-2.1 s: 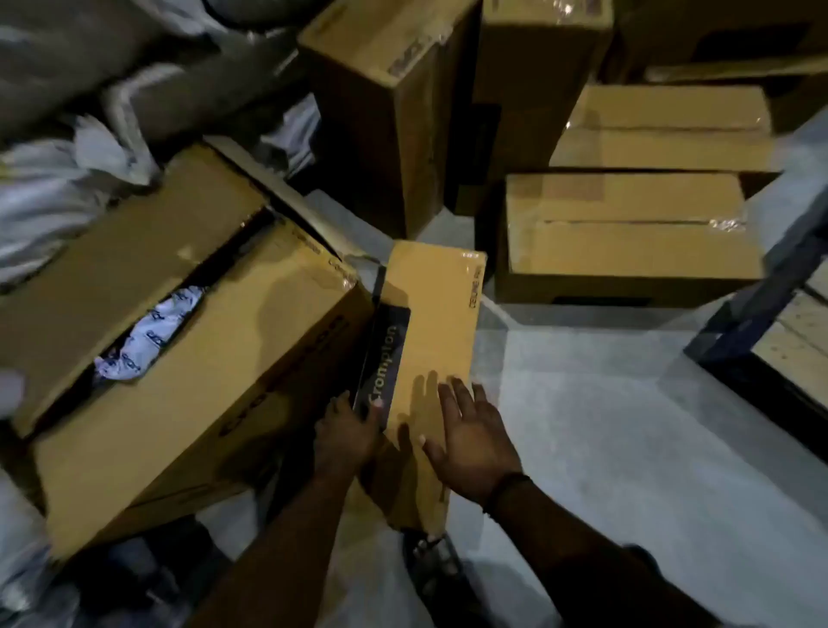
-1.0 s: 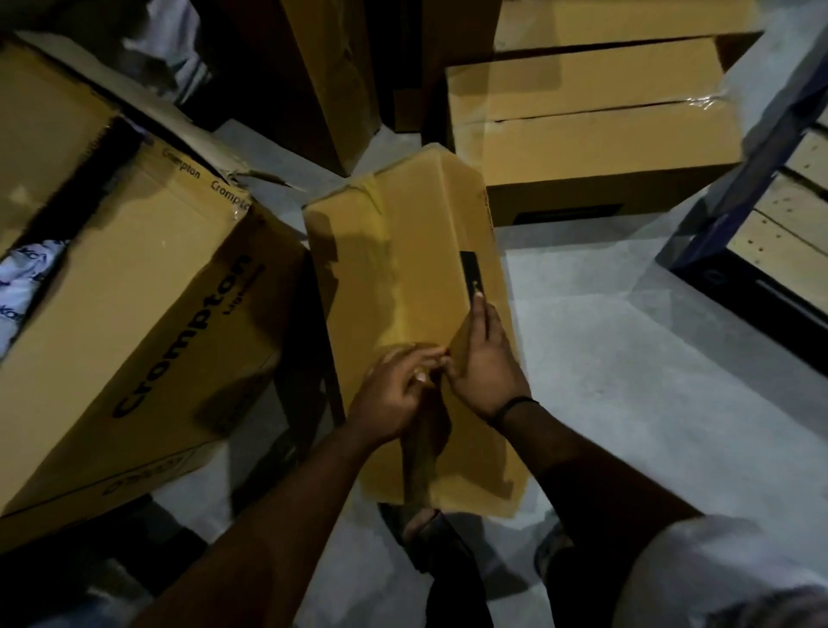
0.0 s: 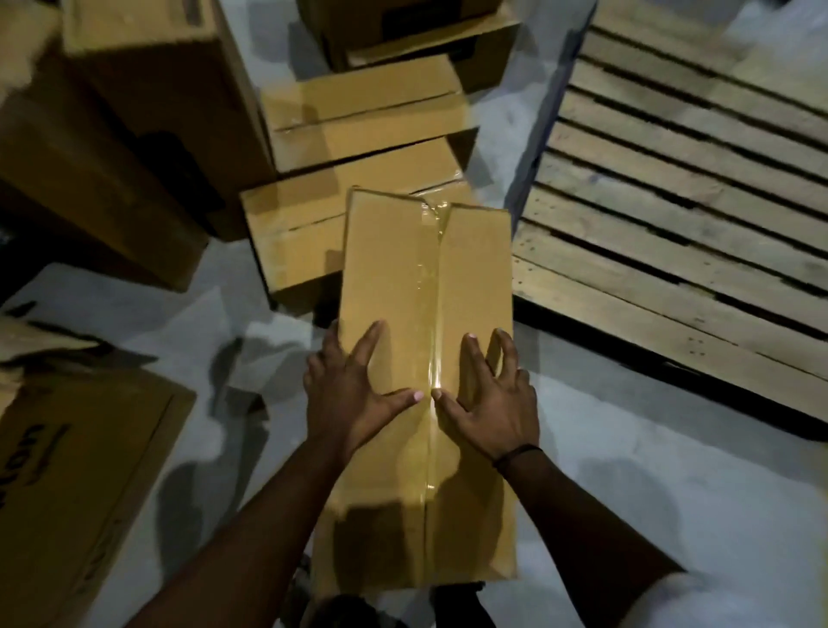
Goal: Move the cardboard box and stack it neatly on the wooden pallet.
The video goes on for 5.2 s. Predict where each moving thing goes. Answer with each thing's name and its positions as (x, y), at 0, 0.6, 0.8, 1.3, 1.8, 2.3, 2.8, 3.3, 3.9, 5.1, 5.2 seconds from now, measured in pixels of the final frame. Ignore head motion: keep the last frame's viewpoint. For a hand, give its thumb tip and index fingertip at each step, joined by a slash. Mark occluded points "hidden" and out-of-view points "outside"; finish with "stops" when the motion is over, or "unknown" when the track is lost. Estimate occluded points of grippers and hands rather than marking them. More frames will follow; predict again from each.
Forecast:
cardboard box with yellowish tape: (424, 388) (558, 286) (576, 264) (546, 225) (555, 208) (580, 196) (581, 200) (582, 203) (599, 216) (583, 227) (579, 224)
left hand: (422, 392)/(372, 317) (655, 230)/(623, 161) (662, 187)/(628, 134) (577, 215)/(579, 168) (532, 237)/(530, 211) (553, 246)/(562, 196) (550, 249)/(545, 210) (547, 254)/(542, 211) (546, 240)/(537, 194) (568, 214)/(563, 168) (566, 215)/(559, 169)
right hand: (438, 390)/(476, 334) (651, 258)/(693, 225) (656, 220)/(692, 190) (618, 221)/(637, 197) (621, 289)/(633, 251) (645, 281)/(649, 257) (646, 287)/(652, 263) (646, 292)/(651, 267) (616, 252)/(623, 226) (628, 249)/(662, 214) (628, 248)/(660, 212)

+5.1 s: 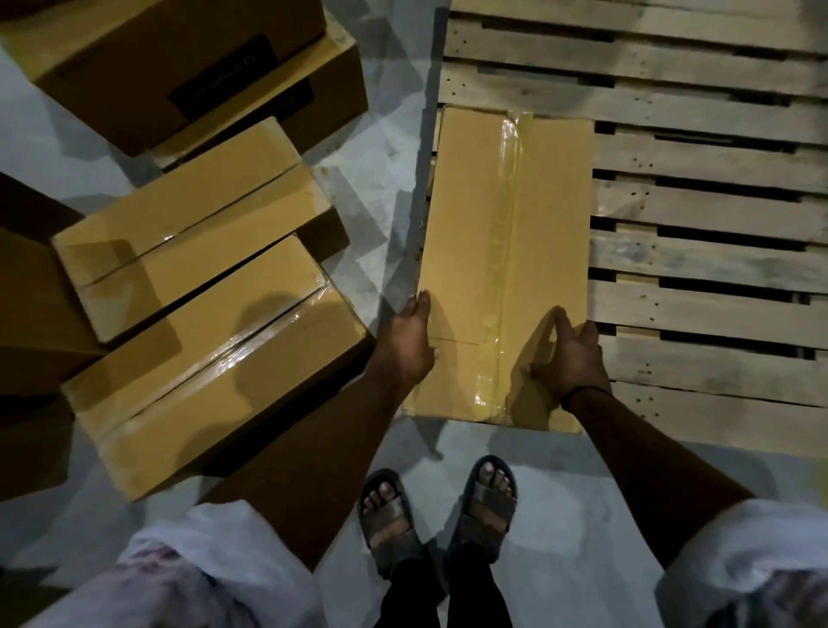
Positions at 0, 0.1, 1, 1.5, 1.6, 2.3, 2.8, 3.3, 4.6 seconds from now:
cardboard box with clear tape: (217, 366) (217, 366) (217, 366) (217, 366) (217, 366) (225, 352) (233, 367) (204, 385) outside
left hand: (439, 349)/(420, 287) (436, 352)/(416, 289) (438, 350)/(421, 291) (302, 365)/(274, 309) (272, 373)/(247, 318) (184, 356)/(170, 311) (206, 349)/(176, 299) (159, 309)/(87, 262) outside/(743, 156)
right hand: (526, 370)/(560, 310) (525, 368)/(556, 308) (525, 364)/(562, 309) (353, 353)/(375, 293) (313, 357)/(332, 300) (214, 397)/(257, 371) (226, 384)/(275, 369) (207, 329)/(273, 303) outside

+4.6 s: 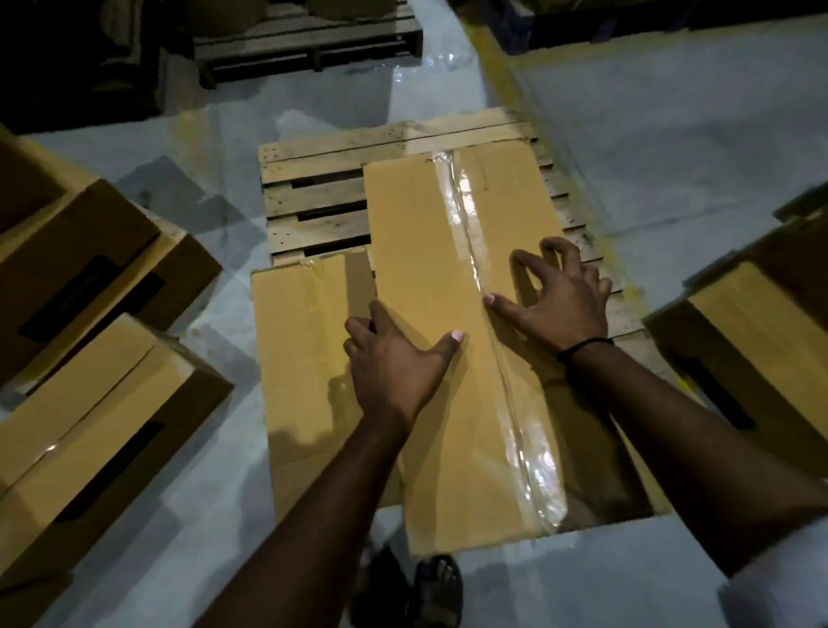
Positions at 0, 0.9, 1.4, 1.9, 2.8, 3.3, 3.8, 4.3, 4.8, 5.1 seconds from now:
cardboard box with clear tape: (492, 343) (457, 343) (449, 344) (450, 336) stops
left hand: (457, 332)/(378, 301) (433, 365)/(392, 339) (423, 430)/(403, 383) (437, 499)/(415, 424) (425, 512)/(417, 440) (426, 462)/(413, 437) (426, 466)/(415, 442) (408, 486)/(410, 455) (414, 494)/(409, 453) (428, 499)/(415, 454)
right hand: (488, 298)/(517, 257) (471, 314)/(484, 290) (496, 405)/(499, 353) (508, 450)/(522, 385) (518, 459)/(530, 395) (517, 450)/(541, 393) (519, 450)/(547, 398) (519, 447)/(546, 395) (517, 447)/(545, 394) (513, 455)/(539, 399)

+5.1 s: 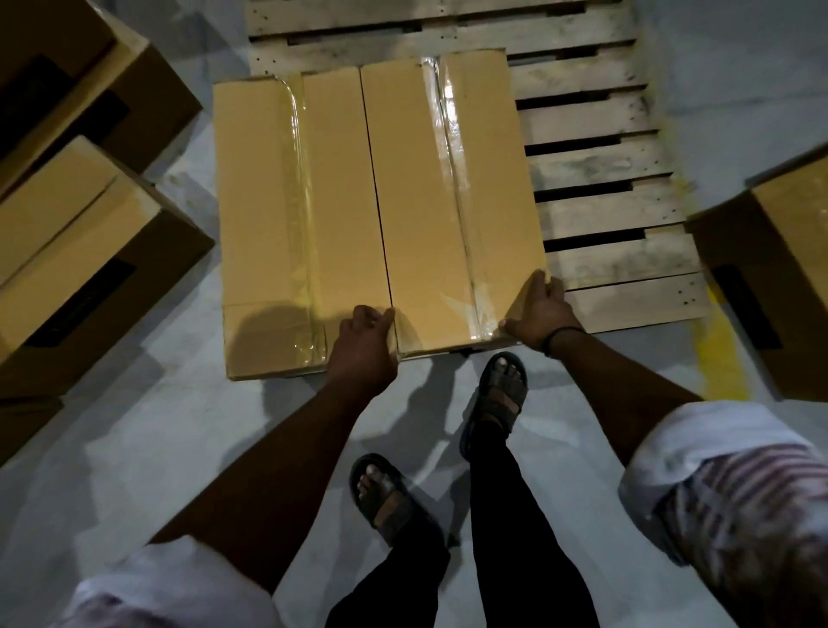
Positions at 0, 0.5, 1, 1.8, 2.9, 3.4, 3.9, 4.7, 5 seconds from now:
cardboard box with clear tape: (453, 201) (425, 217) stops
left hand: (397, 357)/(389, 311) (499, 382)/(483, 320) outside outside outside outside outside outside outside
right hand: (499, 325)/(542, 270) (575, 353)/(611, 289) outside outside outside outside outside outside outside

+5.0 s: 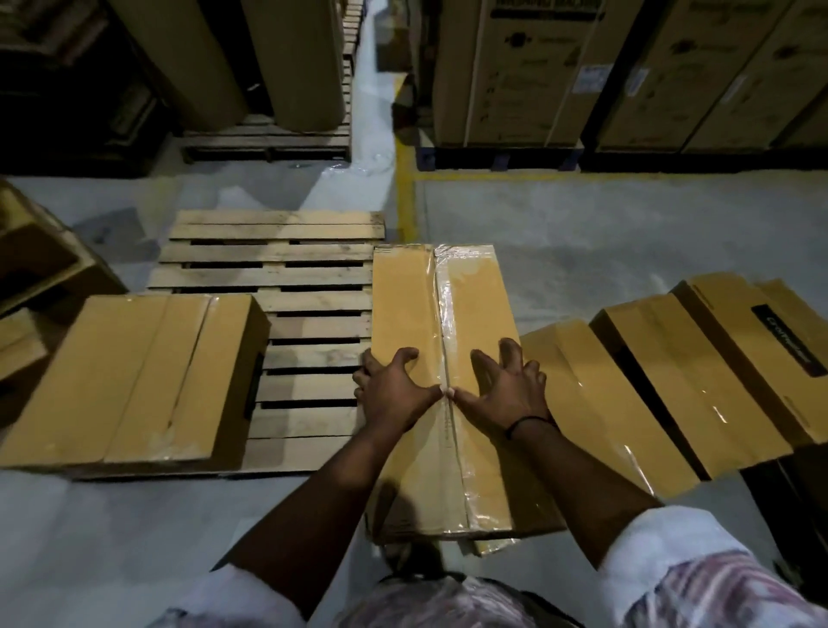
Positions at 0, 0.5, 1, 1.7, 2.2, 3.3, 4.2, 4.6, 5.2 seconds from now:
taped cardboard box with scuffed whitish end: (453, 386) (368, 432) (271, 421) (258, 384) (277, 388) (296, 378) (296, 367) stops
left hand: (449, 386)/(414, 353) (355, 464)/(316, 415) (204, 438)/(181, 389) (198, 374)/(186, 340) (236, 362)/(225, 341) (229, 404)/(227, 387) (205, 451)/(211, 437) (206, 462)/(210, 439) (209, 464)/(212, 435)
right hand: (450, 389)/(478, 356) (353, 460)/(388, 415) (203, 437)/(255, 397) (207, 375)/(245, 352) (256, 365)/(278, 351) (296, 396)/(310, 374) (294, 448)/(311, 418) (288, 451)/(312, 420) (283, 455)/(318, 424)

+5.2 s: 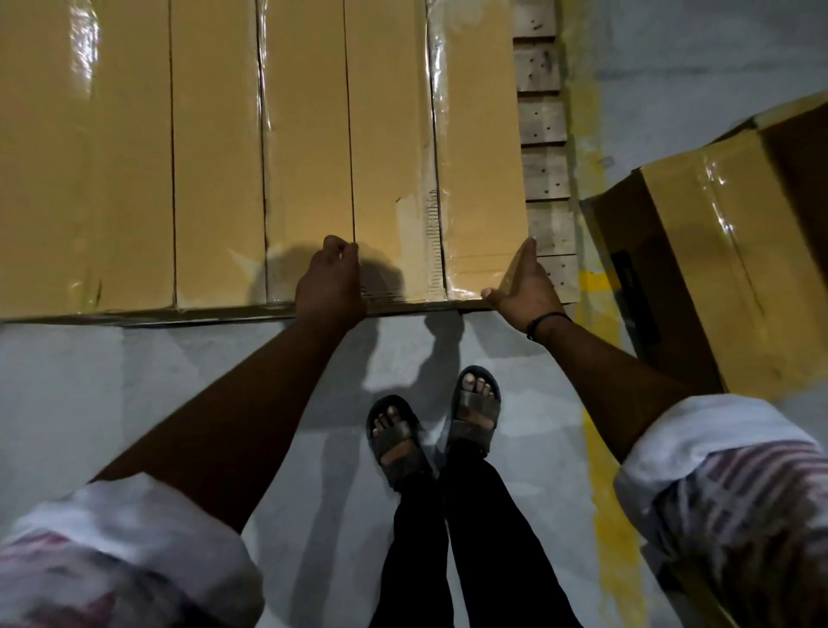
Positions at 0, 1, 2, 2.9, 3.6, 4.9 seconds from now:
taped cardboard box with scuffed whitish end: (436, 142) (433, 141) (415, 159) stops
left hand: (361, 307)/(353, 259) (357, 296)/(354, 261) (528, 347)/(518, 294) outside/(795, 347) (770, 312)/(766, 290) (727, 306)/(699, 273)
right hand: (484, 289)/(536, 237) (480, 290)/(535, 237) (580, 321)/(612, 272) outside (825, 302)/outside (773, 253)/(814, 222)

